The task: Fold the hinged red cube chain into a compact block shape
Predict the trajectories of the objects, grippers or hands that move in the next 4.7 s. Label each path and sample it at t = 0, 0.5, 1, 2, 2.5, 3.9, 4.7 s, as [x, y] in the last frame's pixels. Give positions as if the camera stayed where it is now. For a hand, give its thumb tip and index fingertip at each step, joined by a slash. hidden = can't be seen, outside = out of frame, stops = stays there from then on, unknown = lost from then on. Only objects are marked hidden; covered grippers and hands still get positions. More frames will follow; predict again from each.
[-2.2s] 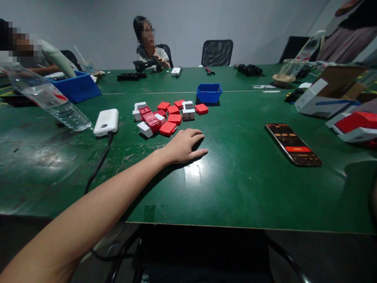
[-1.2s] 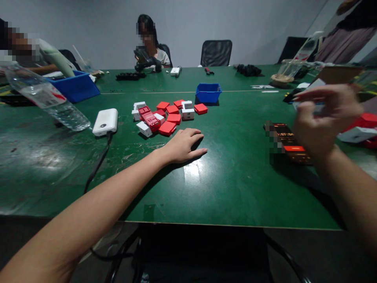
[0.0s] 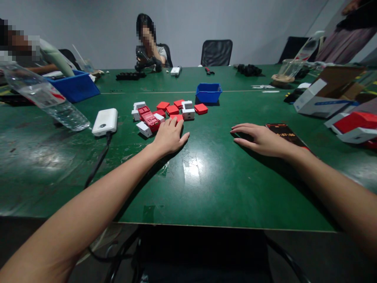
red U-shaped plastic block piece: [150, 119] [147, 114] [145, 110] [212, 141] [203, 131] [196, 131] [198, 134]
left hand: [188, 133]/[182, 122] [164, 120]/[153, 112] [156, 116]/[149, 109] [212, 151]/[211, 134] [200, 143]/[201, 132] [201, 138]/[197, 123] [198, 130]/[199, 133]
right hand: [235, 141]/[229, 134] [236, 141]/[230, 134] [235, 141]/[229, 134] [214, 145]/[208, 125] [207, 125]/[209, 124] [199, 132]/[196, 128] [197, 131]/[198, 130]

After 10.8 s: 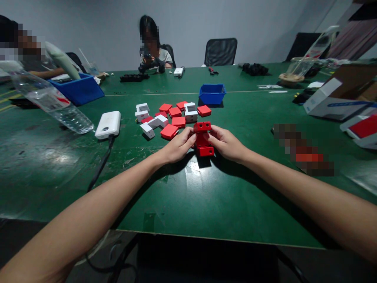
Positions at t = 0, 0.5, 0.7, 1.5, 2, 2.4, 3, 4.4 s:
red U-shaped plastic block piece: [203, 139] [206, 144] [204, 144] [199, 134] [198, 129] [196, 134] [208, 147] [204, 134]
left hand: [200, 136]/[200, 137] [207, 148]/[202, 128] [208, 150]/[200, 134] [205, 147]/[193, 126] [202, 131]/[193, 128] [203, 139]/[189, 122] [206, 157]/[206, 140] [204, 137]/[197, 130]
right hand: [201, 137]/[195, 132] [204, 138]/[200, 136] [203, 134]/[201, 135] [209, 122]/[206, 130] [202, 139]/[203, 122] [198, 152]/[205, 139] [199, 155]/[200, 137] [213, 117]/[206, 131]

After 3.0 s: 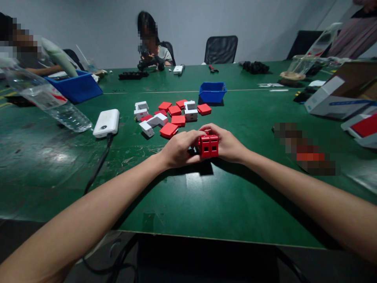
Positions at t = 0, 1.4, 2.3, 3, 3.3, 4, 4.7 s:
red U-shaped plastic block piece: [208, 145] [204, 132] [199, 130] [198, 126] [199, 129] stops
left hand: [206, 156]/[206, 138] [204, 136]/[197, 129] [201, 139]/[193, 124] [202, 136]/[192, 127] [203, 146]/[195, 130] [200, 147]/[199, 133] [197, 143]/[194, 122]
right hand: [199, 154]/[200, 135] [213, 115]/[206, 129] [202, 140]/[200, 128] [202, 137]/[205, 122] [202, 138]/[205, 121] [207, 138]/[201, 120] [202, 138]/[207, 124]

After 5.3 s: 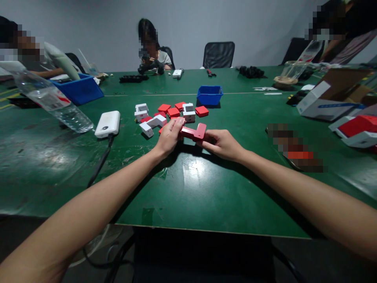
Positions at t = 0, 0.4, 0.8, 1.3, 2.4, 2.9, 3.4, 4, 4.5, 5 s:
red U-shaped plastic block piece: [191, 132] [192, 133] [195, 136] [197, 137] [194, 129] [198, 133] [200, 133] [192, 129] [193, 127] [190, 131]
left hand: [184, 118]/[184, 129] [194, 131]/[187, 125] [203, 147]/[191, 128] [202, 150]/[199, 125] [195, 128]/[186, 131] [202, 140]/[190, 130] [202, 142]/[191, 129] [183, 119]/[183, 124] [191, 125]/[187, 125] [192, 126]/[183, 122]
right hand: [198, 144]/[202, 145] [199, 146]/[199, 145] [197, 146]/[200, 134] [198, 149]/[196, 135] [201, 136]/[201, 128] [198, 144]/[200, 132] [202, 140]/[204, 123] [200, 140]/[201, 125] [196, 139]/[202, 125] [197, 142]/[199, 132]

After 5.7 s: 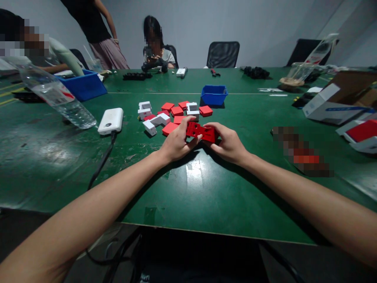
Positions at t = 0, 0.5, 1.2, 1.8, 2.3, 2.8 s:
right hand: [206, 142]/[204, 128] [205, 134]/[209, 119] [203, 144]/[204, 130] [202, 147]/[200, 131] [202, 144]/[198, 132] [201, 149]/[199, 132]

